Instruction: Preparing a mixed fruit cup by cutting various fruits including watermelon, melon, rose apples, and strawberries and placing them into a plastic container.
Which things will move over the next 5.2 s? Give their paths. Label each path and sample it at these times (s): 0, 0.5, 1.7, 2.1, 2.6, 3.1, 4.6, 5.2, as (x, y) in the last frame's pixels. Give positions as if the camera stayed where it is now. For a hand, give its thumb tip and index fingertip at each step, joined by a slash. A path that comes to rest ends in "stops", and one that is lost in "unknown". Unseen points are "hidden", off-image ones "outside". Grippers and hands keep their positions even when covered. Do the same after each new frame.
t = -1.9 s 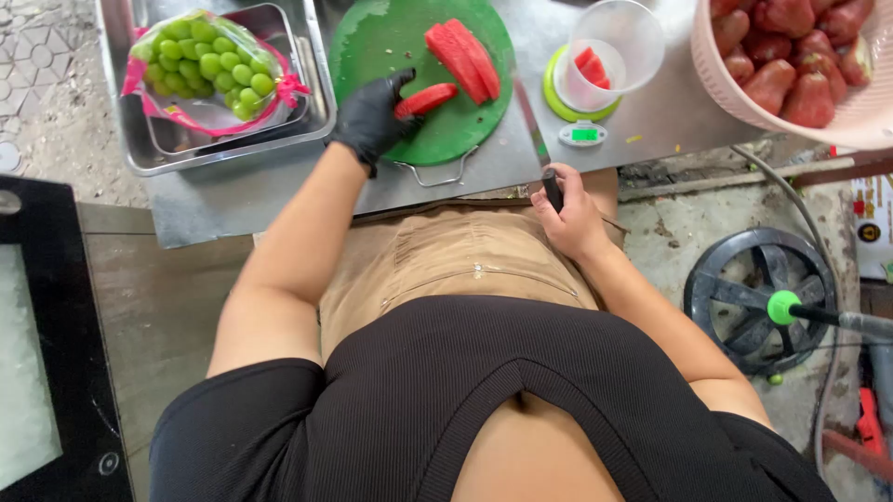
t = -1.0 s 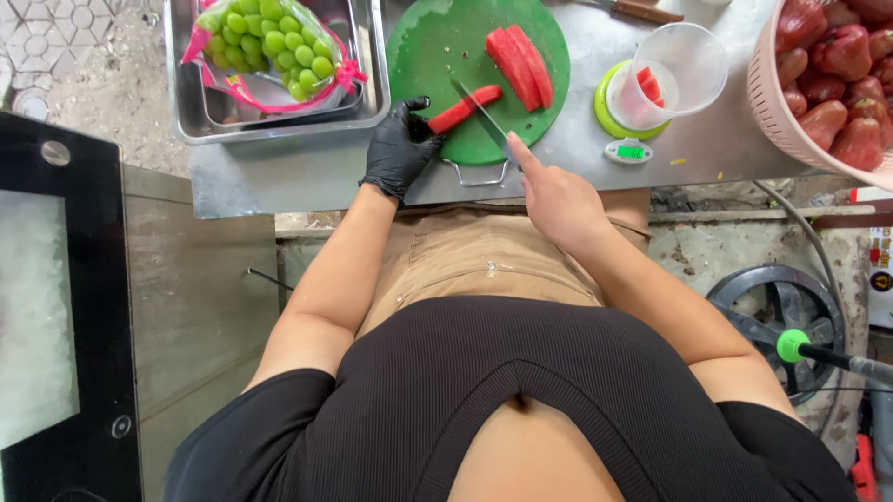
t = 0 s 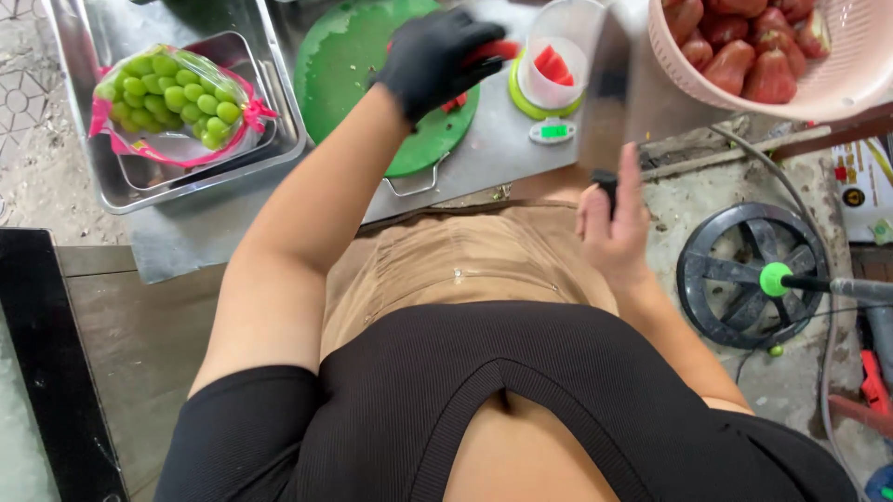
kitchen knife with black handle: (607, 112) (653, 119) (424, 128) (432, 128) (565, 114) (700, 90) (491, 109) (673, 91)
watermelon strip: (451, 103) (451, 103) (364, 119) (350, 128) (435, 50) hidden hidden hidden
left hand: (496, 71)/(497, 43) (424, 84)/(413, 19) (375, 150)/(357, 121) (364, 139)/(342, 113) (446, 67)/(436, 50) (443, 62)/(457, 4) (435, 96)/(415, 49) unknown
right hand: (593, 195)/(629, 146) (629, 195)/(674, 154) (468, 177)/(445, 135) (479, 181)/(461, 132) (578, 191)/(599, 140) (665, 174)/(714, 133) (523, 172)/(517, 117) (658, 183)/(697, 129)

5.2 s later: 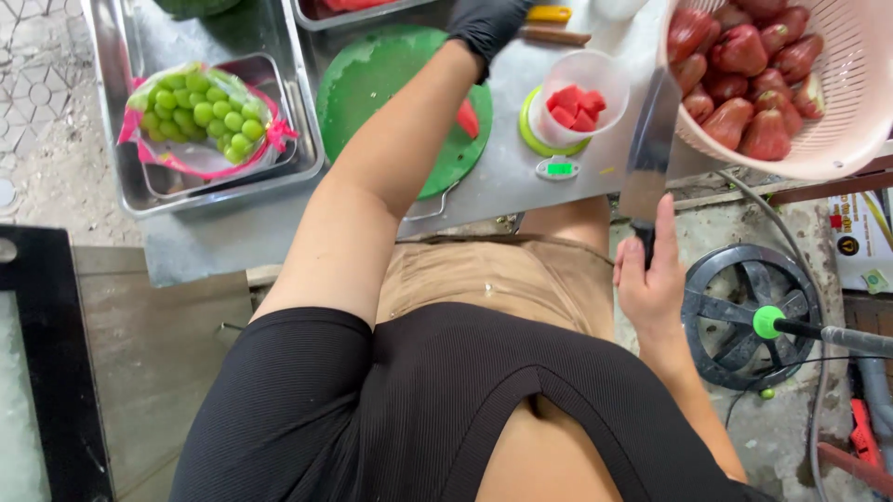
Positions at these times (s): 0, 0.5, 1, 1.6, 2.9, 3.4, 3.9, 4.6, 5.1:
kitchen knife with black handle: (649, 160) (663, 206) (592, 196) (424, 170) (375, 189) (444, 196) (418, 193) (627, 193) (597, 189)
orange melon wedge: hidden hidden outside (374, 168) (357, 183) (337, 156) (314, 140) stops
bunch of melon chunks: hidden hidden hidden hidden hidden (376, 166) (392, 138) (548, 105) (542, 96)
small melon chunks: hidden hidden hidden hidden (401, 140) (401, 140) (401, 140) (401, 140) (427, 125)
right hand: (633, 243)/(669, 197) (648, 271)/(679, 232) (589, 261)/(613, 221) (461, 215)/(445, 171) (423, 234)/(398, 194) (471, 239)/(464, 195) (436, 222)/(431, 181) (613, 244)/(652, 201) (586, 247)/(620, 198)

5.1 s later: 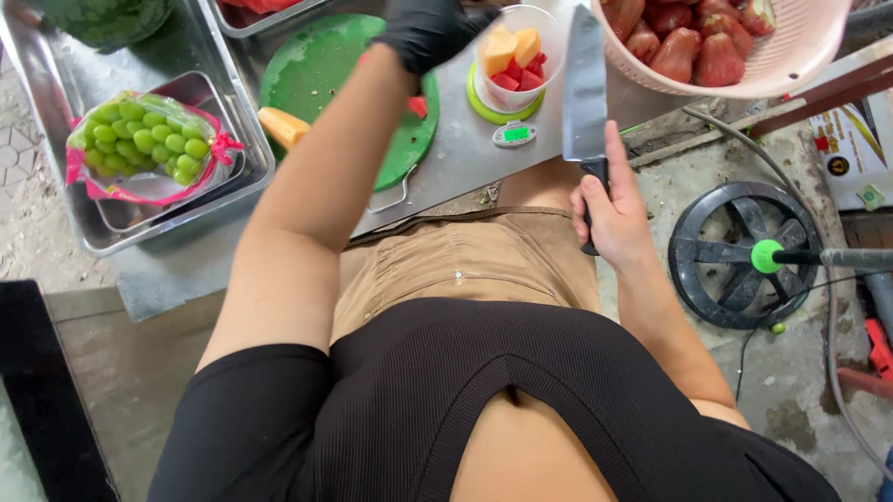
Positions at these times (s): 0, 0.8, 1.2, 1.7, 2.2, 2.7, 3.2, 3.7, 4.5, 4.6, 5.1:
kitchen knife with black handle: (586, 119) (602, 133) (637, 141) (620, 139) (622, 141) (629, 135) (446, 146) (401, 137) (402, 139) (405, 143) (412, 146)
orange melon wedge: (283, 127) (283, 127) (283, 127) (283, 127) (283, 127) (283, 127) (288, 127) (356, 122) (331, 124) (328, 124) (314, 124)
small melon chunks: (400, 87) (447, 41) outside (508, 65) (502, 69) (496, 72) hidden hidden hidden hidden hidden
left hand: (478, 16)/(470, 10) (458, 51)/(459, 34) (522, 12)/outside (504, 71)/(529, 51) (525, 79)/(526, 65) (459, 36)/(444, 34) (280, 146)/(287, 108) (369, 136)/(349, 109) (339, 112)/(353, 72) (353, 114)/(387, 94) (380, 122)/(385, 113)
right hand: (585, 181)/(612, 124) (597, 195)/(625, 142) (625, 203)/(658, 151) (615, 200)/(647, 149) (617, 201)/(648, 149) (618, 201)/(652, 149) (489, 201)/(480, 152) (442, 184)/(419, 140) (458, 184)/(416, 148) (467, 185)/(421, 150) (476, 184)/(428, 150)

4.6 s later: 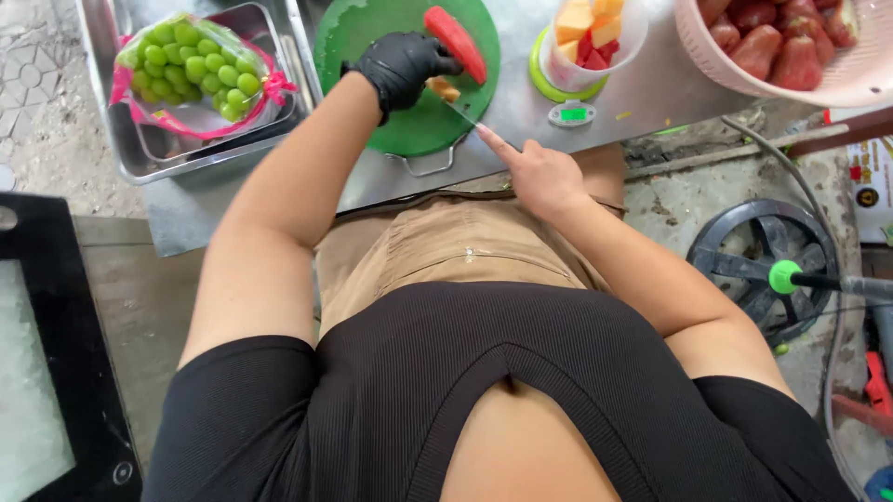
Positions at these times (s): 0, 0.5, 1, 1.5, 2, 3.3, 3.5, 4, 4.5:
kitchen knife with black handle: (467, 119) (474, 123) (505, 131) (539, 132) (627, 193) (588, 129) (508, 140) (429, 69) (417, 61)
orange melon wedge: (382, 86) (364, 84) stops
thin melon piece: (442, 88) (455, 92) (578, 43) hidden hidden hidden hidden hidden hidden
red rose apple: hidden hidden hidden hidden hidden (528, 68) (478, 102) (437, 131) (365, 101)
left hand: (413, 82)/(452, 66) (442, 94)/(446, 86) (596, 41)/(576, 19) (597, 65)/outside outside (545, 105)/(558, 30) (497, 136)/(494, 72) (457, 149)/(445, 105) (314, 74)/(361, 64)
right hand: (523, 171)/(483, 128) (532, 170)/(490, 129) (541, 187)/(525, 147) (569, 196)/(561, 149) (643, 248)/(658, 205) (617, 185)/(632, 125) (544, 192)/(553, 127) (465, 121)/(463, 66) (442, 75)/(446, 112)

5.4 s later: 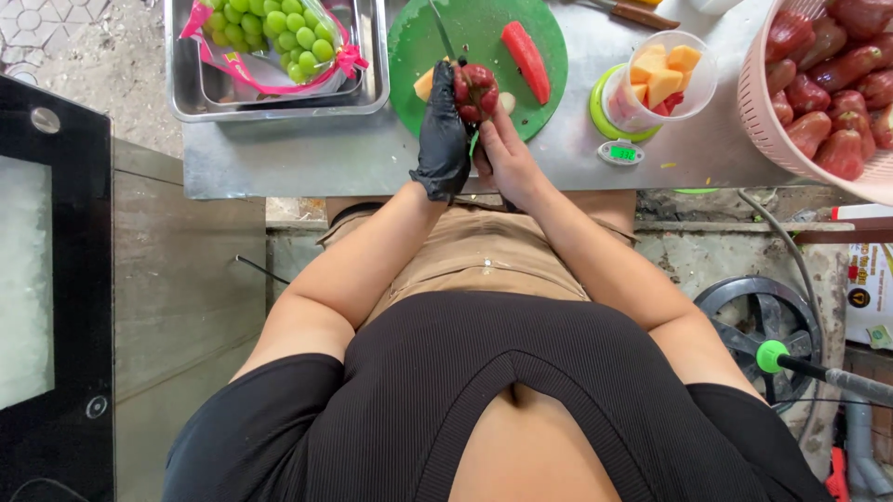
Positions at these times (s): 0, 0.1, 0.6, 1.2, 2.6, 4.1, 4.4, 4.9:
kitchen knife with black handle: (452, 53) (455, 51) (502, 92) (470, 106) (463, 143) (553, 101) (560, 108) (567, 113)
red rose apple: (473, 92) (478, 93) (435, 104) (447, 78) (444, 91) (513, 97) (513, 103) (520, 102)
left hand: (440, 76)/(474, 74) (455, 83)/(467, 74) (398, 72)/(439, 71) (409, 53)/(441, 44) (440, 84)/(453, 56) (471, 102)/(491, 93) (498, 109)/(507, 87) (511, 122)/(511, 93)
right hand: (487, 125)/(486, 90) (491, 128)/(490, 95) (520, 91)/(509, 123) (499, 155)/(490, 115) (495, 181)/(501, 121) (570, 107)/(547, 101) (577, 113)/(560, 153) (583, 124)/(562, 127)

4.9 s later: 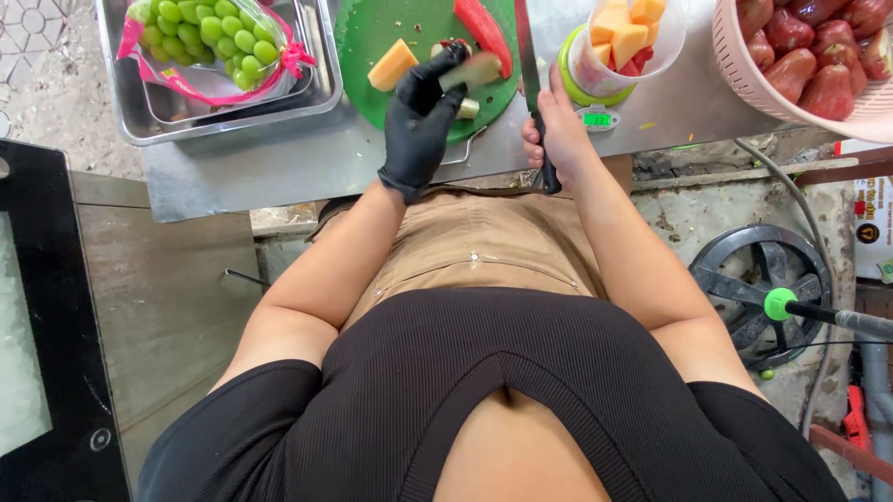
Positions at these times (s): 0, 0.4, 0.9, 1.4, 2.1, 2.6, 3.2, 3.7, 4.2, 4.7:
kitchen knife with black handle: (530, 77) (536, 67) (517, 78) (518, 83) (624, 69) (668, 65) (711, 81) (742, 98) (709, 89) (607, 89)
red rose apple: (470, 72) (474, 68) (482, 66) (508, 75) (547, 43) (619, 46) (633, 51) stops
rose apple wedge: (466, 109) (466, 109) (466, 109) (466, 109) (466, 109) (466, 109) (466, 109) (466, 109) (466, 109) (453, 88)
left hand: (467, 94)/(461, 63) (454, 65)/(470, 48) (474, 85)/(469, 33) (503, 96)/(501, 47) (561, 55)/(566, 1) (633, 53)/(632, 38) (615, 37)/(626, 18) unknown
right hand: (549, 86)/(527, 92) (550, 65)/(540, 108) (544, 99)/(526, 61) (535, 107)/(532, 60) (648, 71)/(633, 42) (690, 41)/(681, 10) (742, 78)/(718, 46) (771, 106)/(749, 69) (719, 116)/(707, 71) (614, 140)/(626, 78)

